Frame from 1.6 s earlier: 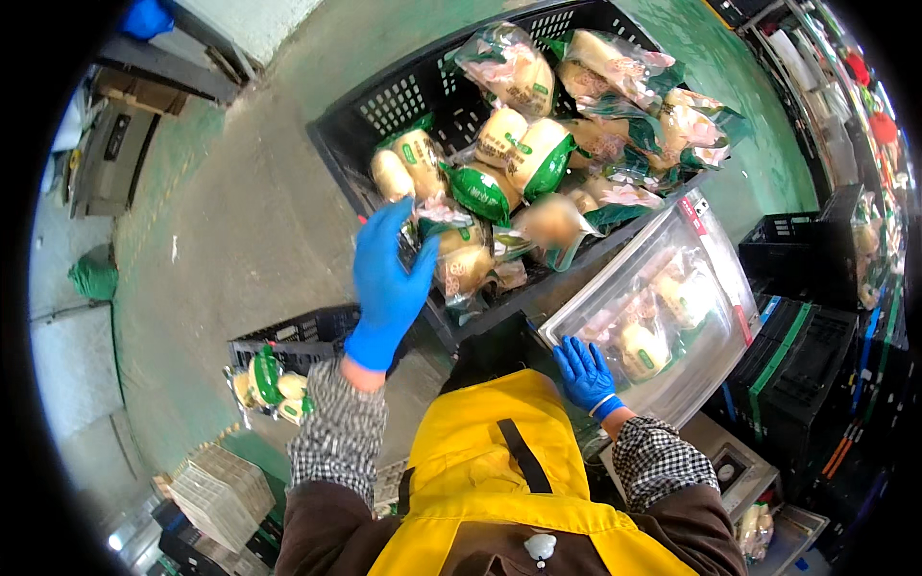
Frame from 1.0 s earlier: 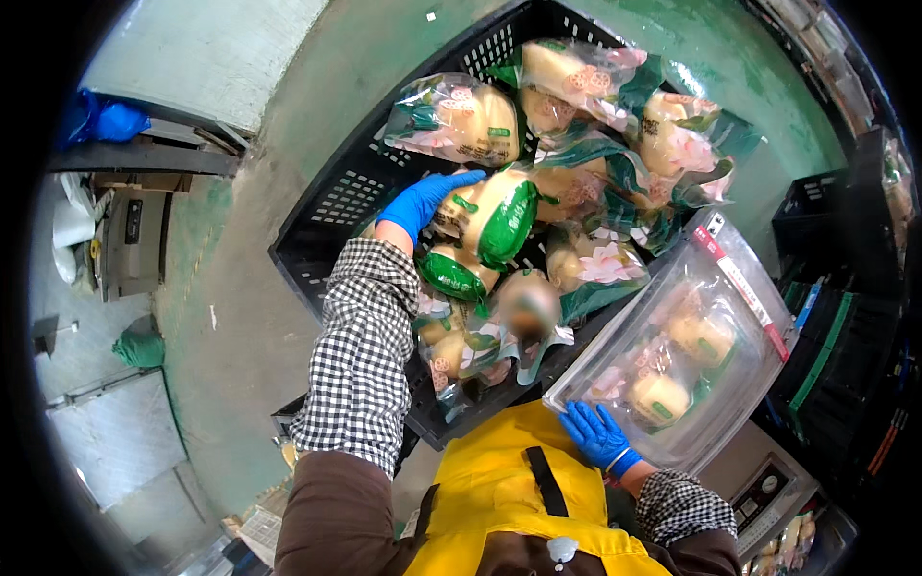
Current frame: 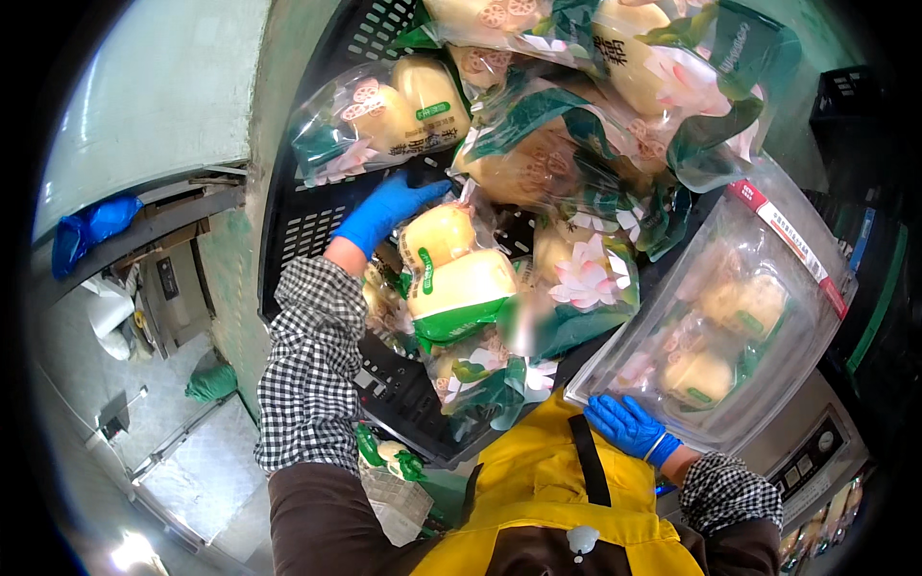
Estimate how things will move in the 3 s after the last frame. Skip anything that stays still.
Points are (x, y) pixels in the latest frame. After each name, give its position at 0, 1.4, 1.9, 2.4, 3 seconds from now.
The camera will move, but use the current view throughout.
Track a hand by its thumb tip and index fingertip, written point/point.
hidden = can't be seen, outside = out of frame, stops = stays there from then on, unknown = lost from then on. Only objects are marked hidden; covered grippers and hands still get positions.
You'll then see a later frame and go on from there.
green and clear bag of lotus root: (457, 271) (437, 297) outside outside outside
green and clear bag of lotus root: (386, 114) (372, 159) outside outside outside
bunch of bagged lotus roots: (389, 455) (389, 455) (389, 455) (389, 455) (375, 442)
left hand: (441, 180)/(437, 176) (342, 249)/(331, 251) outside outside outside
right hand: (611, 425)/(590, 409) (615, 414)/(594, 399) (611, 415)/(591, 393) (561, 440)/(540, 426) (397, 458)/(399, 455)

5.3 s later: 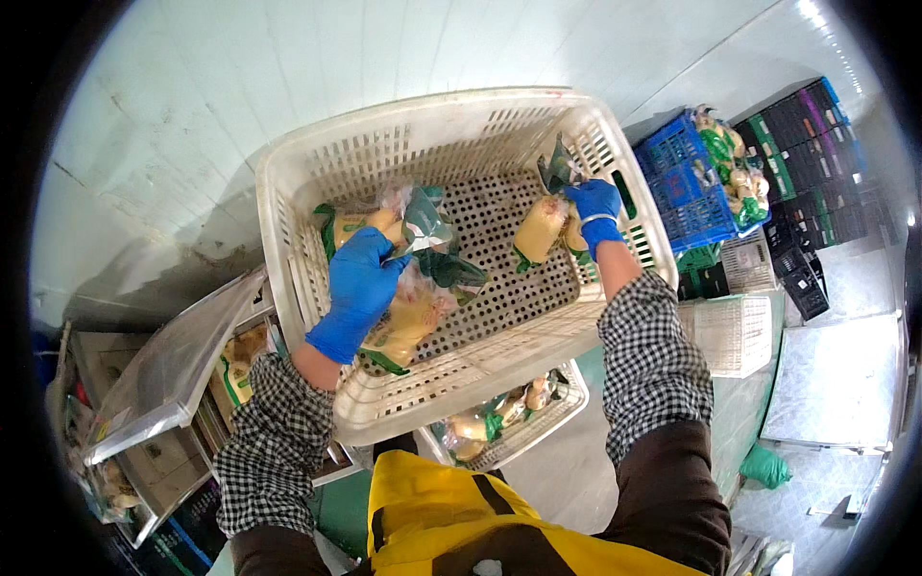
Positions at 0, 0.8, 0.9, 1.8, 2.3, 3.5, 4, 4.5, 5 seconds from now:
green and clear bag of lotus root: (422, 295) (410, 290) (415, 289) (415, 299) (415, 293) (419, 274) (424, 273) (414, 275) (404, 278)
green and clear bag of lotus root: (406, 220) (391, 207) (398, 209) (401, 211) (397, 213) (375, 219) (399, 224) (396, 298) (489, 297)
bunch of bagged lotus roots: (555, 220) (489, 229) (490, 230) (492, 214) (515, 224) (520, 231) (527, 223) stops
green and clear bag of lotus root: (242, 367) (242, 367) (242, 367) (242, 367) (242, 367) (242, 367) (242, 367) (242, 367) (254, 404)
left hand: (406, 257)/(399, 241) (380, 250)/(376, 232) (387, 248)/(379, 238) (381, 254)/(383, 231) (383, 248)/(379, 230) (379, 211)/(365, 229) (394, 212)/(378, 228) (397, 219)/(353, 190) (265, 404)/(250, 390)
right hand: (562, 190)/(577, 190) (526, 244)/(536, 201) (526, 252)/(534, 206) (506, 276)/(479, 257) (548, 257)/(536, 244) (532, 291)/(530, 282) (464, 277)/(448, 251) (476, 265)/(474, 242) (480, 279)/(491, 260)

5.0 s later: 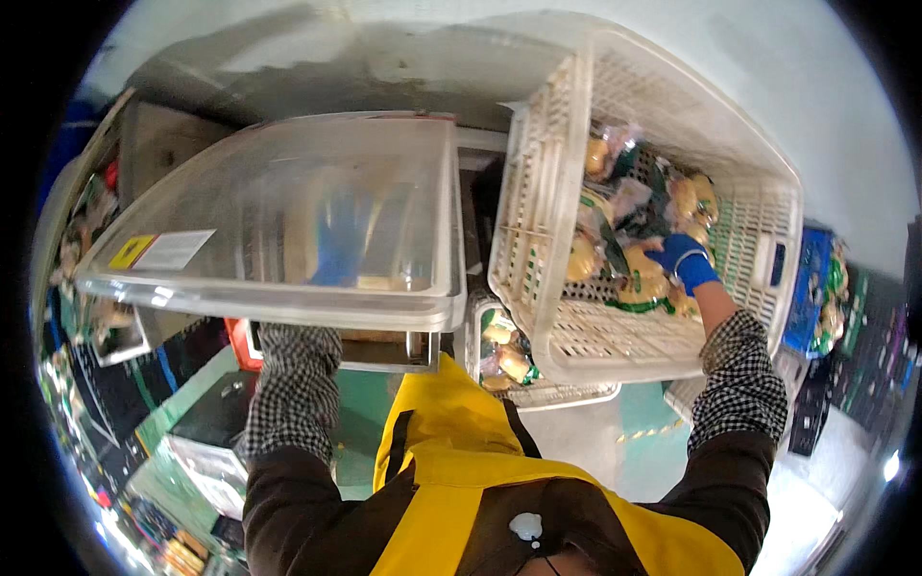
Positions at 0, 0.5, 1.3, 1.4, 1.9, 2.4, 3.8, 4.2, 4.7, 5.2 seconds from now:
green and clear bag of lotus root: (595, 213) (585, 209) (585, 209) (585, 209) (594, 206) (557, 202) hidden hidden hidden hidden
green and clear bag of lotus root: (355, 258) (339, 286) (547, 442) (665, 457) (616, 439) (575, 425) (562, 438) (586, 517) (557, 533) (519, 526)
left hand: (357, 255)/(346, 232) (362, 295)/(346, 241) (555, 511)/(568, 427) (651, 521)/(702, 436) (616, 215)/(602, 188) (598, 233)/(577, 204) (655, 415)/(670, 407) (631, 512)/(627, 503) outside/(556, 566) (492, 549)/(497, 541)
right hand: (644, 252)/(655, 241) (566, 249)/(591, 216) (614, 525)/(650, 448) (614, 509)/(642, 458) (619, 472)/(612, 445) (581, 455)/(567, 427) (574, 464)/(561, 437) (600, 527)/(585, 505) (580, 516)/(567, 493) (536, 515)/(536, 482)

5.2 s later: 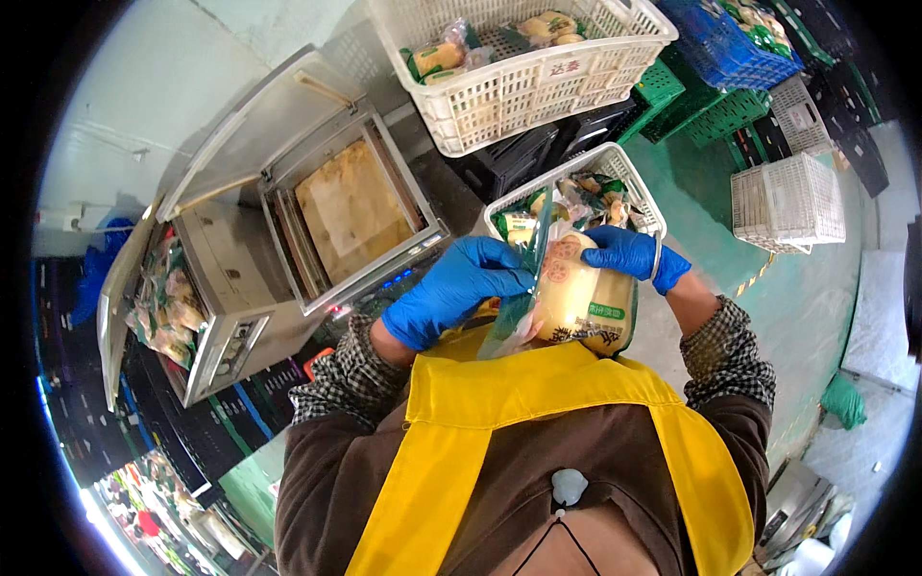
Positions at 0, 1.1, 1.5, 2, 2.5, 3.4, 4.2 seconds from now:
green and clear bag of lotus root: (573, 285) (569, 277) (581, 281) (591, 280) (614, 280) (760, 237) (742, 250)
left hand: (523, 281)/(527, 274) (510, 254)/(516, 257) (514, 284)/(518, 279) (533, 278)/(530, 275) (538, 262)/(537, 261) (787, 136)/(782, 134) (816, 142)/(807, 172)
right hand: (580, 260)/(568, 245) (588, 249)/(584, 254) (598, 255)/(590, 263) (610, 254)/(601, 265) (649, 260)/(626, 262) (776, 257)/(755, 233) (770, 288)/(752, 261)

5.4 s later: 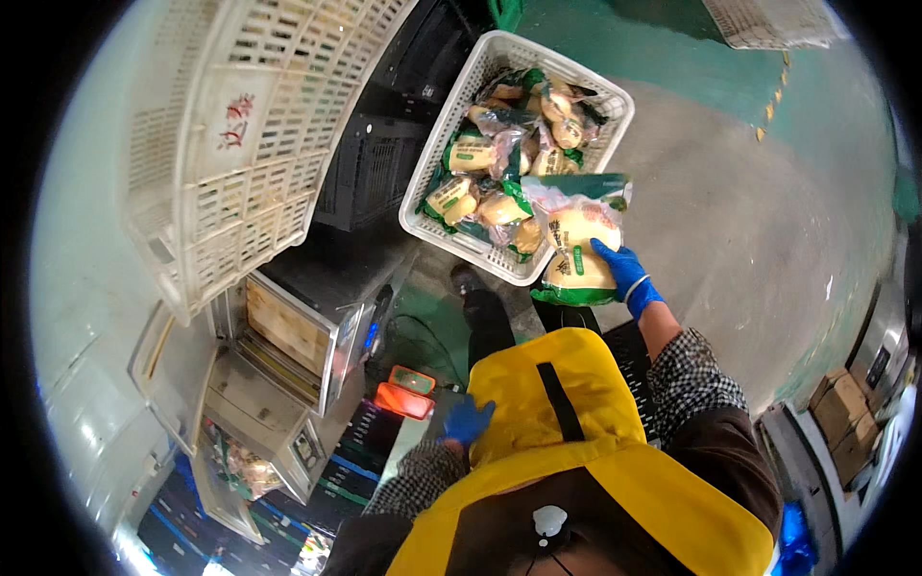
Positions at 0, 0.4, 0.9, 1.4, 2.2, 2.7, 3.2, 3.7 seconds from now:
green and clear bag of lotus root: (579, 242) (536, 159) hidden hidden hidden hidden hidden hidden
green and clear bag of lotus root: hidden hidden hidden (259, 475) (278, 508) (264, 365) (281, 330) (267, 302)
left hand: (493, 403)/(471, 396) (518, 416)/(486, 411) (486, 422)/(457, 414) (319, 474)/(302, 490) (283, 526)/(282, 522) (262, 377)/(261, 373) (248, 320)/(253, 318) (232, 294)/(238, 291)
right hand: (595, 240)/(590, 240) (543, 157)/(549, 155) (518, 278)/(523, 274) (373, 395)/(373, 389) (296, 476)/(279, 459) (276, 360)/(264, 349) (284, 322)/(282, 315) (306, 306)/(283, 288)

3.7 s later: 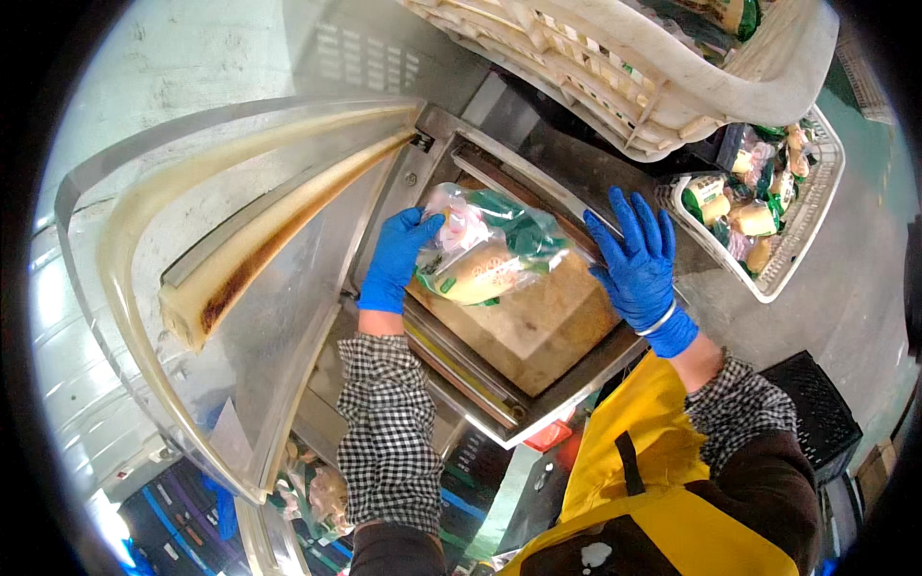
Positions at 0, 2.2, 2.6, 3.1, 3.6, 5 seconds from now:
green and clear bag of lotus root: (487, 251) (489, 242) (496, 246) (508, 251) (492, 247) (492, 247)
clear vacuum sealer lid with yellow label: (238, 281) (238, 281) (238, 281) (238, 281) (238, 281) (494, 278)
left hand: (436, 214)/(442, 216) (462, 194)/(446, 197) (466, 197)/(443, 197) (517, 187)/(488, 158) (310, 474)/(243, 462) (566, 405)/(536, 409)
right hand: (605, 258)/(594, 213) (543, 254)/(531, 254) (555, 252)/(543, 255) (548, 292)/(562, 235) (610, 251)/(614, 199) (632, 316)/(588, 278)

